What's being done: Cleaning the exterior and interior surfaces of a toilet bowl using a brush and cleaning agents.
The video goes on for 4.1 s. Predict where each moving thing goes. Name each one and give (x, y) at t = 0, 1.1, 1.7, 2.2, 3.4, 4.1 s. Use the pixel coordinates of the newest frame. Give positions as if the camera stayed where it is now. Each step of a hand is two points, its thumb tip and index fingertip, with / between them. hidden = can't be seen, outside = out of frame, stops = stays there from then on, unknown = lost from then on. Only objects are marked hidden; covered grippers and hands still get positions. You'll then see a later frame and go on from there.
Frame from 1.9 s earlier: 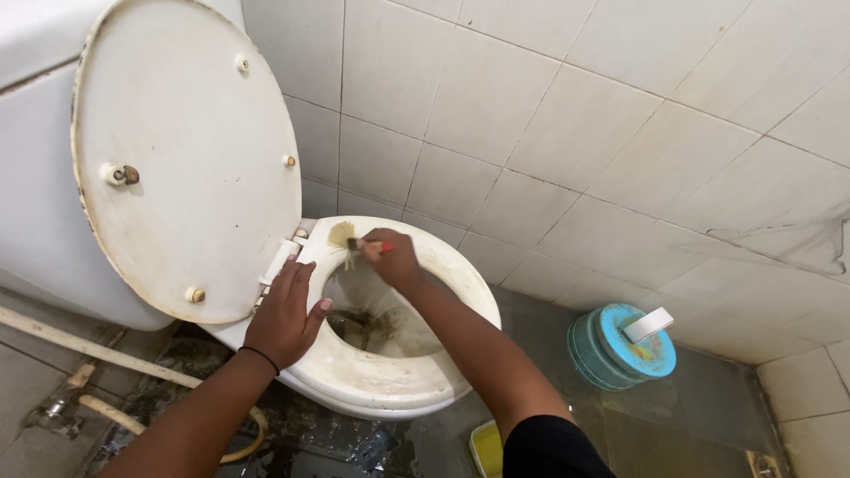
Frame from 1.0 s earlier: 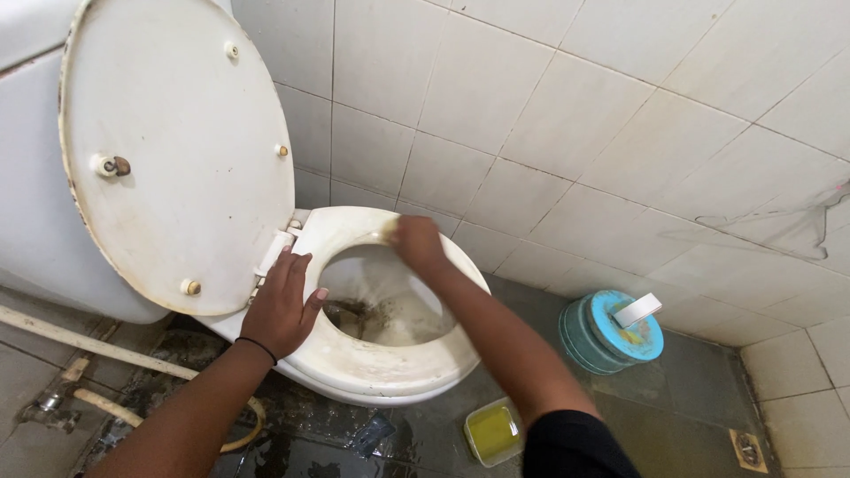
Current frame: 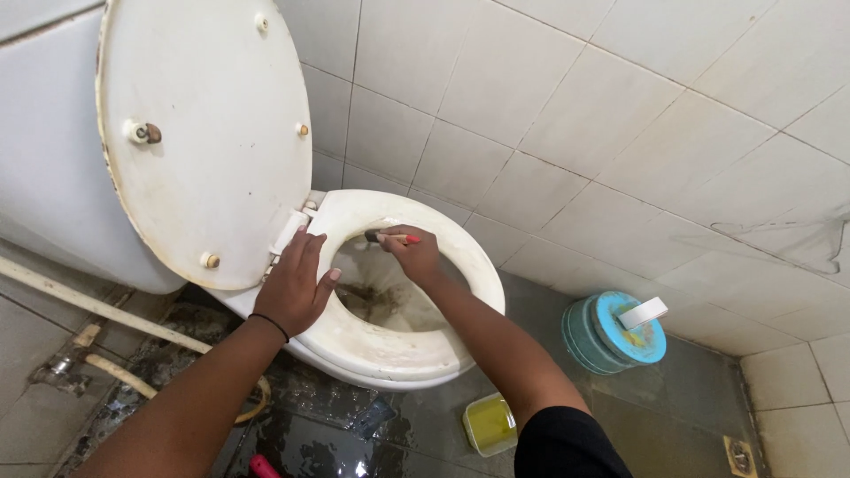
red-tipped paintbrush: (388, 238) (369, 243) (368, 238) (374, 243) (357, 285) (375, 333)
right hand: (374, 247)/(375, 242) (383, 241)/(373, 243) (383, 232)/(377, 232) (377, 237)/(373, 243) (356, 261)/(354, 272) (365, 314)/(363, 319)

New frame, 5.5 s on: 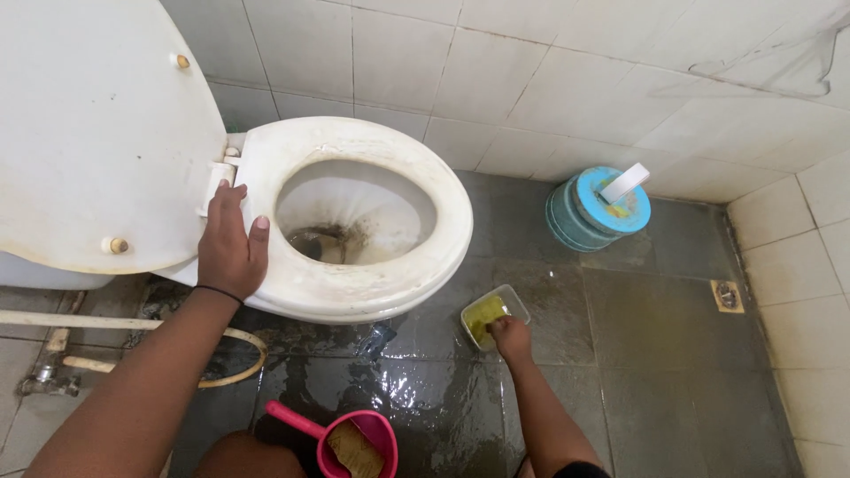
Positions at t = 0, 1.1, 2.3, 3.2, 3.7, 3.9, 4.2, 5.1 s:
red-tipped paintbrush: (493, 325) (351, 167) (302, 182) (296, 198) (299, 187) (300, 195) (283, 186) (376, 258)
left hand: (264, 215)/(242, 187) (263, 220)/(238, 190) (261, 222)/(239, 189) (255, 222)/(236, 188) (254, 223)/(238, 189) (253, 222)/(236, 189) (251, 222)/(234, 188) (253, 228)/(235, 195)
right hand: (494, 323)/(493, 327) (358, 177)/(353, 168) (299, 190)/(302, 184) (298, 181)/(295, 185) (297, 188)/(292, 189) (293, 194)/(289, 195) (289, 199)/(281, 198) (363, 267)/(364, 262)

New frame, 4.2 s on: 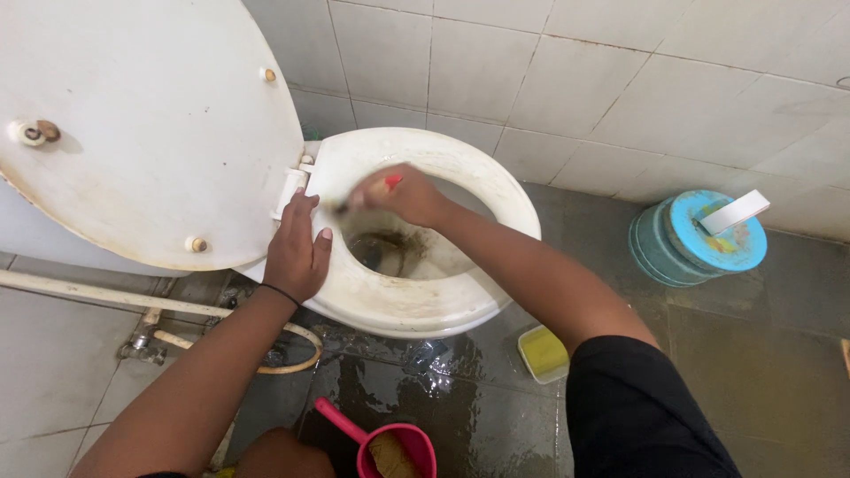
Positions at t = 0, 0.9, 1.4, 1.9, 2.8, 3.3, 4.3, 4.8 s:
red-tipped paintbrush: (359, 198) (427, 304) (371, 297) (384, 291) (429, 425) (458, 380) (420, 153) (329, 143)
right hand: (362, 211)/(355, 209) (427, 286)/(428, 280) (390, 271)/(388, 269) (402, 267)/(404, 267) (439, 364)/(438, 358) (460, 328)/(460, 324) (427, 150)/(429, 149) (345, 142)/(347, 141)

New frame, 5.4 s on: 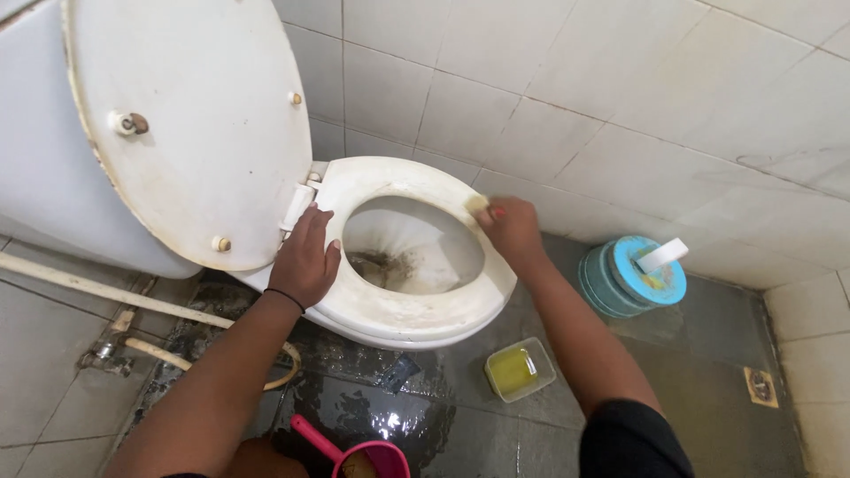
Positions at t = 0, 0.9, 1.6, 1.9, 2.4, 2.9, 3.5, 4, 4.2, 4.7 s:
red-tipped paintbrush: (485, 208) (438, 370) (534, 387) stops
sandpaper sheet, dark with brown back: (359, 466) (359, 466) (359, 466) (359, 466) outside outside (424, 442) (435, 442) stops
clear plastic tub of yellow cleaner: (521, 369) (521, 369) (521, 369) (521, 369) (521, 369) (521, 369) (521, 369) (521, 369) (537, 372) (567, 399)
right hand: (477, 214)/(488, 220) (438, 376)/(436, 371) (556, 391)/(562, 390) (418, 459)/(416, 450) outside outside (424, 433)/(427, 408) (435, 382)/(440, 366) (486, 381)/(490, 356) (452, 407)/(447, 393)

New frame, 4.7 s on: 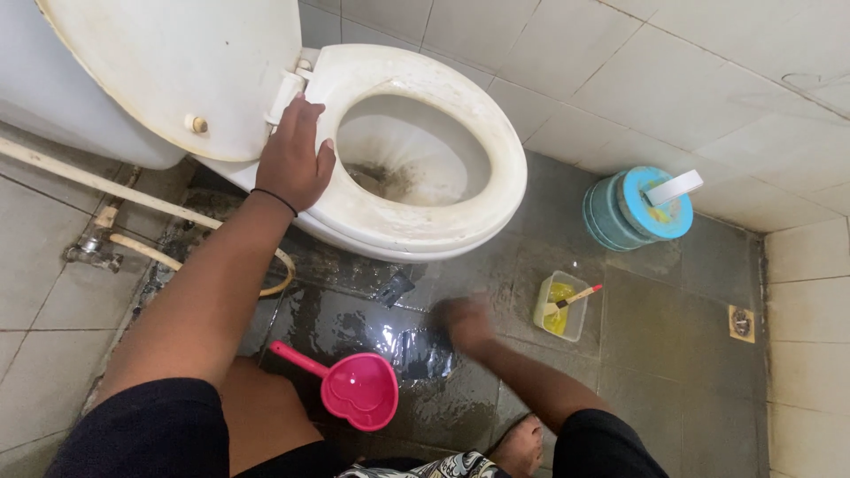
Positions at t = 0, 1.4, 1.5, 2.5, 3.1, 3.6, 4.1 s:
pink heart-shaped water dipper: (353, 388) (515, 309) (540, 295) (547, 211) (381, 166) outside (118, 228)
left hand: (328, 143)/(319, 106) (341, 148)/(330, 109) (342, 149)/(331, 111) (341, 156)/(326, 130) (332, 177)/(319, 140) (339, 187)/(314, 151) (254, 255)/(286, 231)
right hand: (444, 322)/(439, 310) (521, 369)/(523, 372) (538, 362)/(541, 361) (549, 280)/(559, 270) (407, 227)/(425, 212) (415, 99)/(427, 66) (291, 292)/(301, 237)

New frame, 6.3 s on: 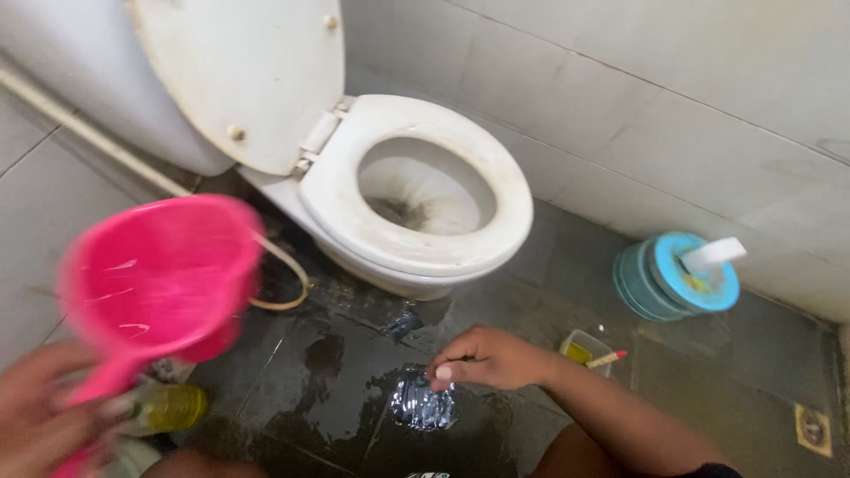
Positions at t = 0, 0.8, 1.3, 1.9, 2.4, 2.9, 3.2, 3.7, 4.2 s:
pink heart-shaped water dipper: hidden (587, 264) (569, 191) (506, 95) (462, 80) (578, 285) (532, 371) (482, 330) (546, 359)
sandpaper sheet, dark with brown back: (424, 400) (424, 400) (424, 400) (424, 400) (424, 400) (424, 400) (433, 403) (442, 406) (480, 337)
right hand: (443, 377)/(436, 384) (587, 290)/(589, 296) (570, 217)/(580, 221) (497, 118)/(500, 123) (480, 90)/(490, 99) (659, 346)/(647, 342) (588, 405)/(590, 407) (516, 363)/(513, 364) (499, 333)/(478, 314)

